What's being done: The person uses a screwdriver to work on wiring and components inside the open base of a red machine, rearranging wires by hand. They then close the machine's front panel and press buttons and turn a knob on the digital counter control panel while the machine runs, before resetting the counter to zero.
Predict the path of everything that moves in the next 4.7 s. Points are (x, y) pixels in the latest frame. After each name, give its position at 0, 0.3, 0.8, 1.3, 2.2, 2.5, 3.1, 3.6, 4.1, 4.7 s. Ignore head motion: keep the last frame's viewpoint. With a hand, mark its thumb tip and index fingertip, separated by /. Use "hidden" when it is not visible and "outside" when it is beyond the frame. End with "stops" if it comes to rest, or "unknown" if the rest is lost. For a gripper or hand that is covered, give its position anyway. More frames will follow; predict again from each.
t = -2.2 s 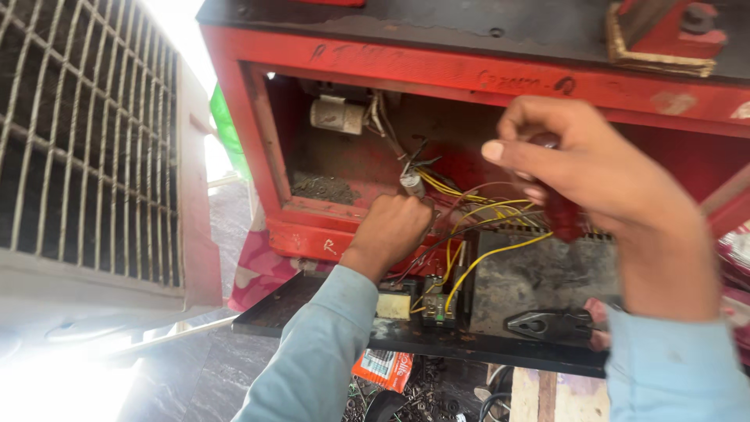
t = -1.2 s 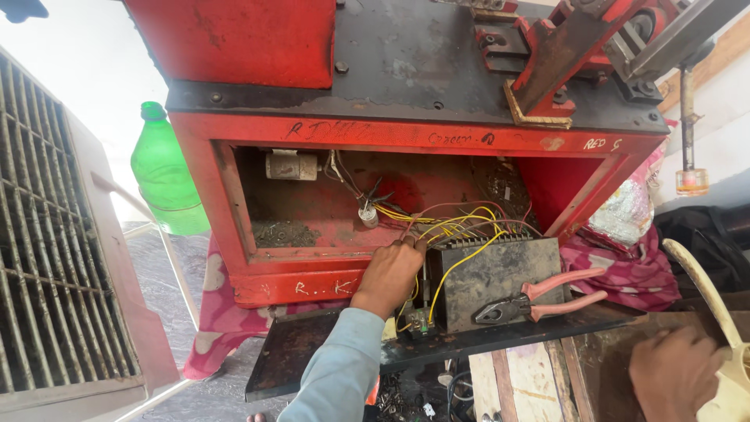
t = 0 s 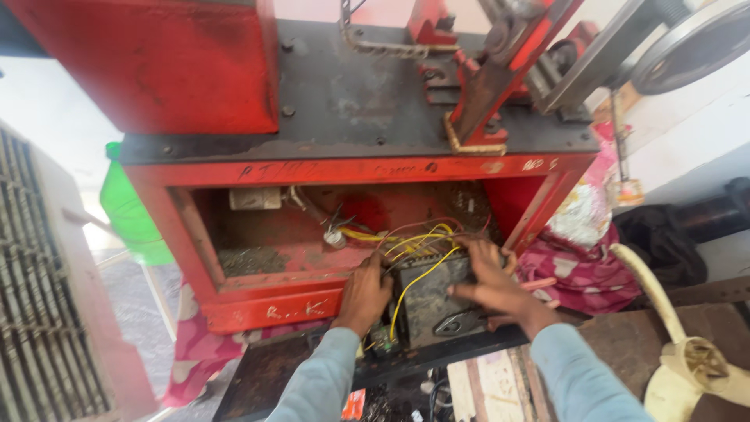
black front control panel with counter box: (404, 349) (414, 344) (417, 343) (422, 333) (420, 329) (416, 332) stops
bunch of yellow and red wires: (404, 243) (413, 243) (413, 243) (415, 248) (413, 247) (415, 246) stops
left hand: (387, 277)/(381, 260) (389, 276)/(398, 257) (391, 261)/(388, 246) (374, 272)/(377, 253) (376, 270)/(375, 253) (382, 272)/(377, 254) (382, 272)/(377, 256) (382, 273)/(376, 258) stops
right hand: (450, 294)/(455, 242) (439, 304)/(466, 242) (439, 303)/(466, 245) (471, 227)/(491, 236) (449, 242)/(467, 232) (447, 226)/(456, 219) (470, 202)/(460, 218) (463, 204)/(464, 207) (477, 222)/(475, 213) (471, 228)/(463, 217)

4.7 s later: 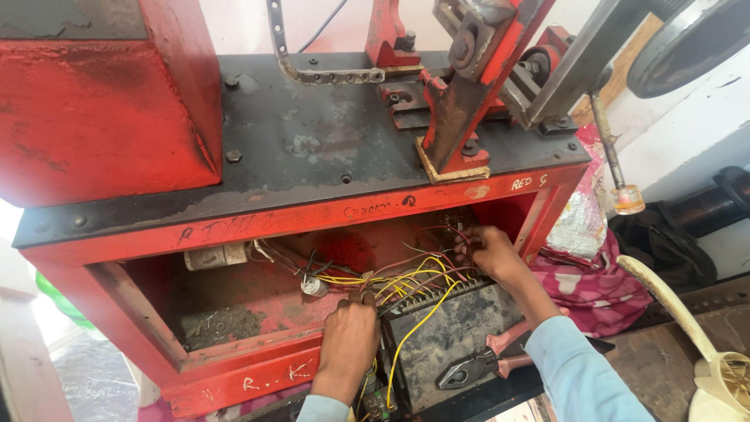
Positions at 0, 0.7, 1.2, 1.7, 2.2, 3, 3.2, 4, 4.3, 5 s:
right hand: (464, 252)/(454, 240) (486, 265)/(472, 249) (488, 263)/(481, 251) (500, 252)/(492, 247) (513, 251)/(500, 259) (512, 256)/(497, 265) (510, 256)/(493, 264) (512, 254)/(495, 267) (509, 255)/(494, 268) (519, 251)/(502, 262)

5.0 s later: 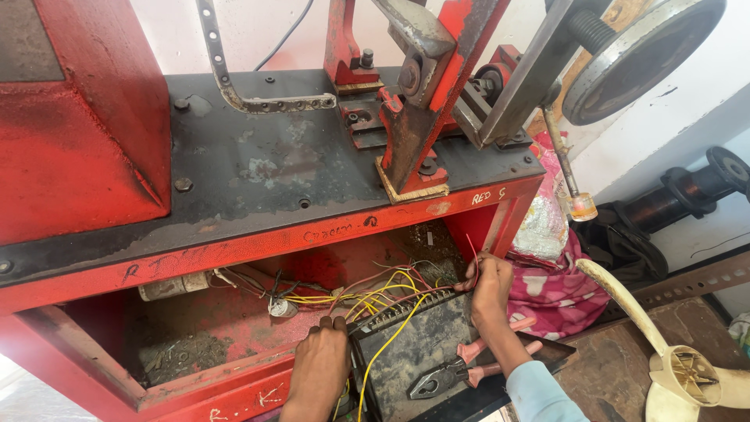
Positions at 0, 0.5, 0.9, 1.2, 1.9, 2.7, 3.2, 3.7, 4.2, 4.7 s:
pink-handled pliers: (454, 372) (454, 372) (454, 372) (454, 372) (454, 372) (454, 372) (454, 372) (547, 348) outside outside
black front control panel with counter box: (395, 396) (394, 400) (395, 399) (395, 399) (394, 399) (383, 410) (371, 404) (373, 409) (382, 421) (378, 418)
bunch of yellow and red wires: (384, 291) (383, 293) (381, 294) (382, 294) (383, 292) (359, 342) stops
left hand: (333, 345)/(334, 332) (334, 344)/(335, 330) (334, 346)/(336, 329) (334, 345)/(336, 329) (336, 339)/(334, 323) (338, 346)/(325, 320) outside/(392, 400) (403, 421)/(402, 408) outside/(415, 414) outside/(418, 414)
right hand: (484, 258)/(469, 270) (482, 256)/(464, 264) (483, 251)/(457, 252) (480, 252)/(464, 263) (488, 253)/(476, 263) (449, 308)/(451, 304) (456, 379)/(447, 334) (470, 361)/(461, 320) (603, 397)/(623, 391) outside/(599, 405)

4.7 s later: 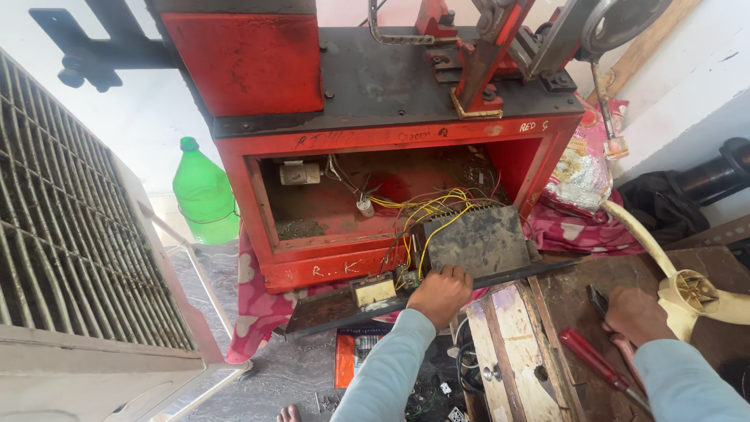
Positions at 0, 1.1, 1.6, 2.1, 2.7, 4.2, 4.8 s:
black front control panel with counter box: (428, 284) (434, 210) (428, 211) (422, 188) (413, 182) stops
left hand: (454, 292)/(457, 284) (427, 222)/(429, 215) (409, 206)/(416, 195) (399, 168)/(406, 156) (361, 184)/(336, 125) (302, 200)/(253, 213) (282, 191)/(253, 210)
right hand: (599, 323)/(606, 309) (484, 222)/(473, 204) (474, 203)/(460, 182) (459, 167)/(449, 149) (453, 157)/(445, 136) (489, 159)/(561, 152) (513, 156)/(546, 155)

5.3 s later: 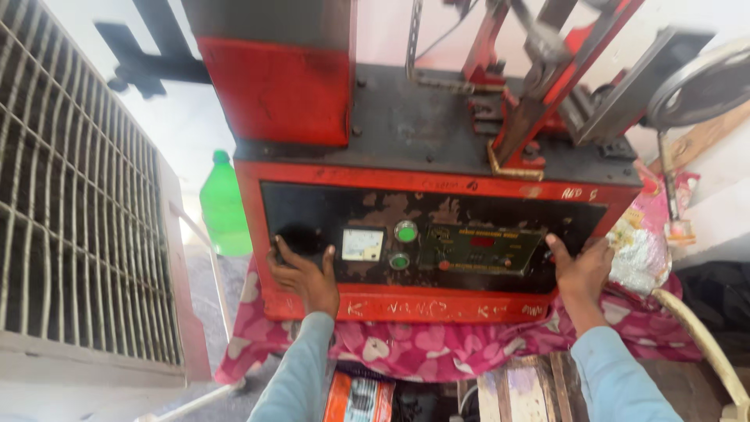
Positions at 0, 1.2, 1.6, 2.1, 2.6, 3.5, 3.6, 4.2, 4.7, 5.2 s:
black front control panel with counter box: (428, 239) (426, 239) (425, 241) (423, 242) (422, 246) (420, 241) (423, 239) (420, 238) (419, 252) (419, 252)
left hand: (333, 242)/(275, 231) (360, 261)/(290, 225) (383, 273)/(301, 245) (358, 271)/(301, 237) (329, 251)/(333, 200) (331, 258)/(343, 212) (334, 259)/(342, 215) (334, 256)/(340, 215) (433, 325)/(449, 270) outside
right hand: (546, 232)/(588, 240) (488, 272)/(562, 275) (462, 278)/(551, 283) (467, 285)/(531, 278) (405, 251)/(471, 207) (422, 273)/(467, 218) (423, 274)/(467, 220) (422, 273)/(460, 218) (457, 347)/(483, 285) outside

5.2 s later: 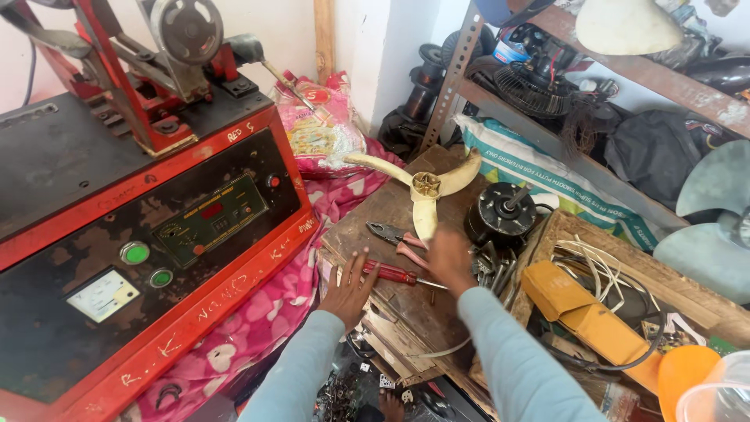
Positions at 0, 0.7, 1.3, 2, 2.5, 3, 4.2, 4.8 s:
red push-button switch: hidden (406, 168) (169, 249) (174, 255) (195, 245) (187, 252) (182, 288) (407, 219)
left hand: (358, 304)/(373, 258) (284, 278)/(260, 231) (148, 307)/(133, 254) (181, 307)/(149, 267) (182, 308)/(148, 268) (179, 309)/(149, 267) (182, 306)/(150, 270) (335, 254)/(329, 249)
right hand: (432, 248)/(436, 238) (395, 186)/(404, 162) (160, 259)/(169, 233) (155, 265)/(170, 242) (195, 239)/(198, 223) (176, 250)/(176, 241) (176, 295)/(156, 244) (393, 216)/(403, 205)

